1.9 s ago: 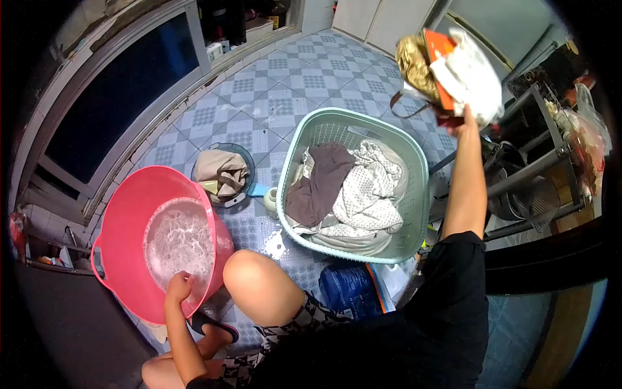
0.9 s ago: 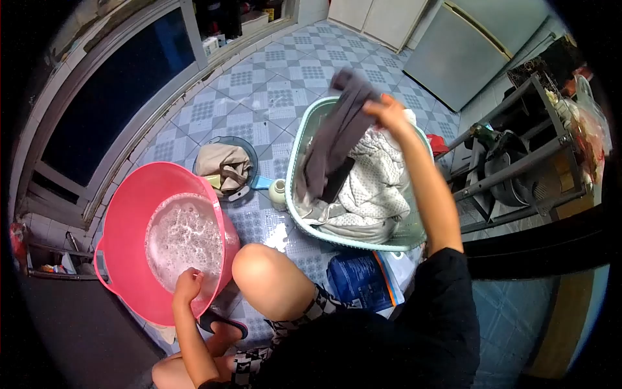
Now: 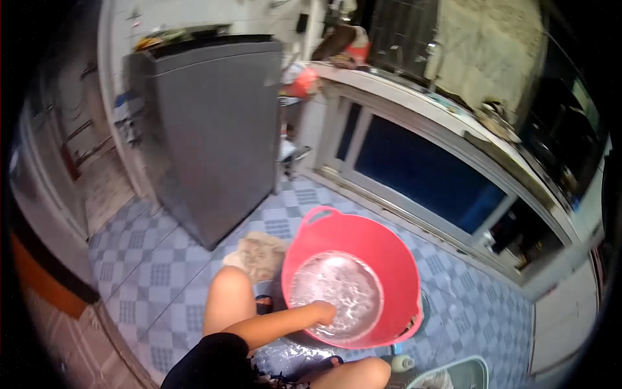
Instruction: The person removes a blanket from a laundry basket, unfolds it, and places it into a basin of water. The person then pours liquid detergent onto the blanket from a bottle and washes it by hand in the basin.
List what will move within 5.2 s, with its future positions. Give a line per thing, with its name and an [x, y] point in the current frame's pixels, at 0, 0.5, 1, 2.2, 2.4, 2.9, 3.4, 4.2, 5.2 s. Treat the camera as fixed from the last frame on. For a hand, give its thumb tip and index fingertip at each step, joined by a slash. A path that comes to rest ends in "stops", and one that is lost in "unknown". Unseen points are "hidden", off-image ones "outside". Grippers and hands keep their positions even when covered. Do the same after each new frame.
dark purple-gray garment: hidden hidden hidden hidden hidden outside outside [537, 369] [423, 370]
gray and white patterned blanket: [434, 381] outside outside outside outside outside outside outside outside
left hand: [329, 321]/[325, 319] [331, 319]/[328, 315] [337, 318]/[333, 312] outside outside/[431, 386] outside/[426, 388] outside/[428, 388] outside outside
right hand: outside/[436, 383] [446, 383]/[448, 388] [414, 383]/[425, 377] outside outside outside outside unknown

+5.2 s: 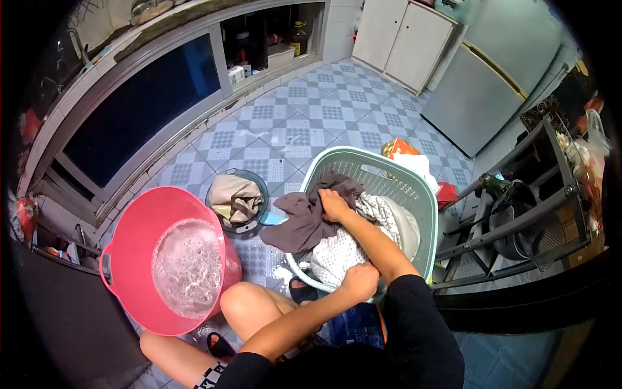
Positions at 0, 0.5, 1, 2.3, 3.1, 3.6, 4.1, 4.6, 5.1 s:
dark purple-gray garment: [311, 214] [315, 219] [388, 173] [392, 245] [541, 257] [524, 252] [507, 266] [513, 272] [511, 278]
left hand: [371, 279]/[369, 278] [373, 280]/[373, 267] [372, 279]/[375, 259] [380, 257]/[371, 231] [339, 253]/[343, 246] [340, 254]/[343, 248] [340, 257]/[342, 251] [342, 256]/[343, 251] [349, 268]/[341, 239]
right hand: [325, 210]/[320, 191] [331, 212]/[327, 209] [411, 162]/[409, 161] [408, 273]/[412, 255] [569, 266]/[564, 250] [542, 254]/[545, 262] [523, 270]/[530, 275] [494, 281]/[507, 279] [393, 233]/[399, 227]

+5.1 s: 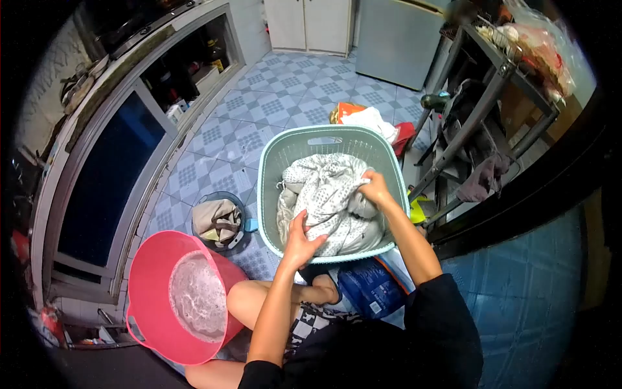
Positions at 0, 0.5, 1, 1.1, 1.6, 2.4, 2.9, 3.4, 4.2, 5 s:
gray and white patterned blanket: [330, 202] [277, 154] [265, 208] [265, 208] [265, 214] [270, 217] [302, 159] [287, 180] [266, 184] [272, 170]
left hand: [323, 235]/[306, 213] [275, 164]/[240, 138] [234, 192]/[228, 179] [234, 192]/[232, 180] [250, 215]/[249, 199] [254, 236]/[251, 222] [162, 183]/[164, 166] [264, 233]/[235, 229] [203, 125]/[206, 146] [259, 161]/[263, 166]
right hand: [356, 187]/[359, 180] [134, 86]/[125, 43] [329, 265]/[325, 204] [327, 279]/[334, 215] [329, 272]/[338, 239] [334, 259]/[339, 243] unknown

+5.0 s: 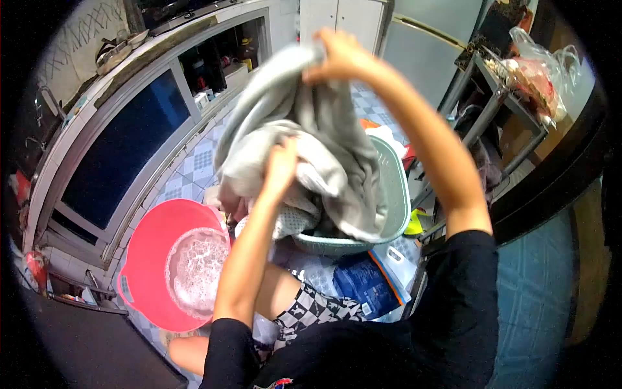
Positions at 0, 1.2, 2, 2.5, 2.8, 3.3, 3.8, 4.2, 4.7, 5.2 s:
gray and white patterned blanket: [301, 151] [279, 160] [262, 200] [255, 202] [263, 205] [277, 193] [283, 192] [275, 182] [290, 185] [287, 188]
left hand: [291, 142]/[291, 150] [296, 177]/[243, 161] [233, 196]/[251, 190] [223, 202]/[214, 184] [269, 214]/[259, 199] [266, 206]/[258, 202] [280, 238]/[251, 224] [252, 210]/[210, 186] [227, 209]/[230, 199] [228, 224]/[230, 205]
right hand: [311, 75]/[317, 37] [292, 46]/[284, 57] [279, 164]/[263, 159] [299, 175]/[297, 165] [237, 196]/[242, 187] [310, 150]/[301, 154] [352, 220]/[350, 219] [279, 185]/[277, 177] [323, 219]/[320, 217] [284, 249]/[284, 238]

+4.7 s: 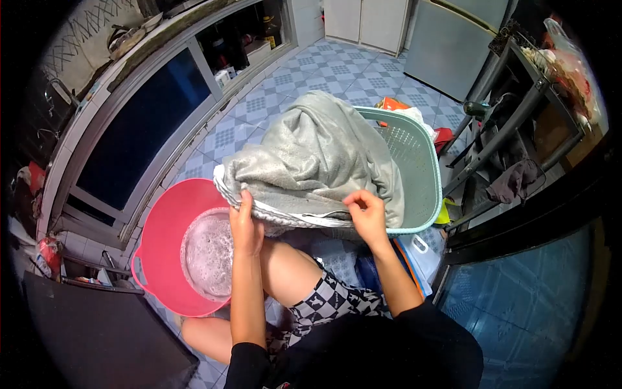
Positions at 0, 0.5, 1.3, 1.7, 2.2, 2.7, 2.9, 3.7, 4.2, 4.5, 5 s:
gray and white patterned blanket: [316, 165] [311, 168] [300, 170] [293, 181] [290, 186] [280, 189] [283, 192] [279, 208] [287, 182] [295, 160] [302, 175]
left hand: [244, 191]/[248, 179] [245, 207]/[248, 186] [302, 235]/[295, 234] [317, 284]/[311, 281] [259, 228]/[255, 235] [270, 253]/[264, 251] [292, 241]/[269, 228] [359, 287]/[363, 274] [251, 247]/[250, 226] [215, 199]/[201, 182] [278, 172]/[269, 156]
right hand: [351, 204]/[347, 202] [305, 235]/[306, 223] [304, 215]/[305, 217] [266, 210]/[267, 208] [259, 215]/[254, 207] [289, 219]/[288, 205] [291, 243]/[290, 234] [290, 214]/[282, 188] [277, 111]/[271, 82] [308, 104]/[293, 76] [311, 134]/[315, 119]

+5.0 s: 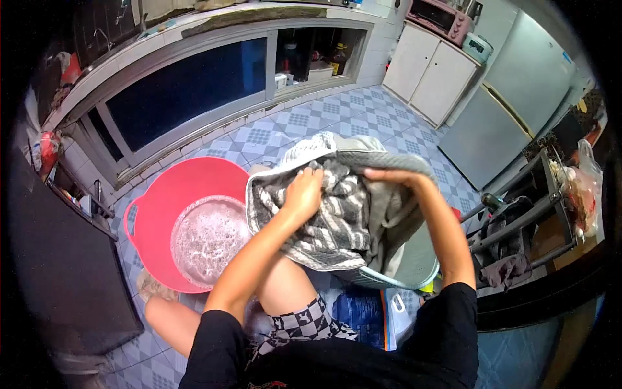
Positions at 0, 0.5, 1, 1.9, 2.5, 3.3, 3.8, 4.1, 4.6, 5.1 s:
gray and white patterned blanket: [340, 204] [372, 170] [335, 192] [340, 172] [332, 197] [334, 176] [329, 198] [333, 198] [306, 179] [314, 205]
left hand: [320, 192]/[318, 175] [216, 121]/[220, 114] [322, 143]/[312, 116] [195, 136]/[200, 132] [315, 171]/[317, 149] [162, 137]/[163, 130] [340, 211]/[332, 193] [315, 152]/[309, 148] [115, 161]/[119, 169] [289, 156]/[288, 142]
right hand: [367, 174]/[369, 162] [498, 97]/[485, 95] [362, 172]/[373, 141] [438, 112]/[435, 101] [380, 141]/[384, 135] [462, 106]/[461, 113] [359, 194]/[377, 174] [426, 130]/[420, 135] [486, 145]/[483, 146] [329, 193]/[336, 176]

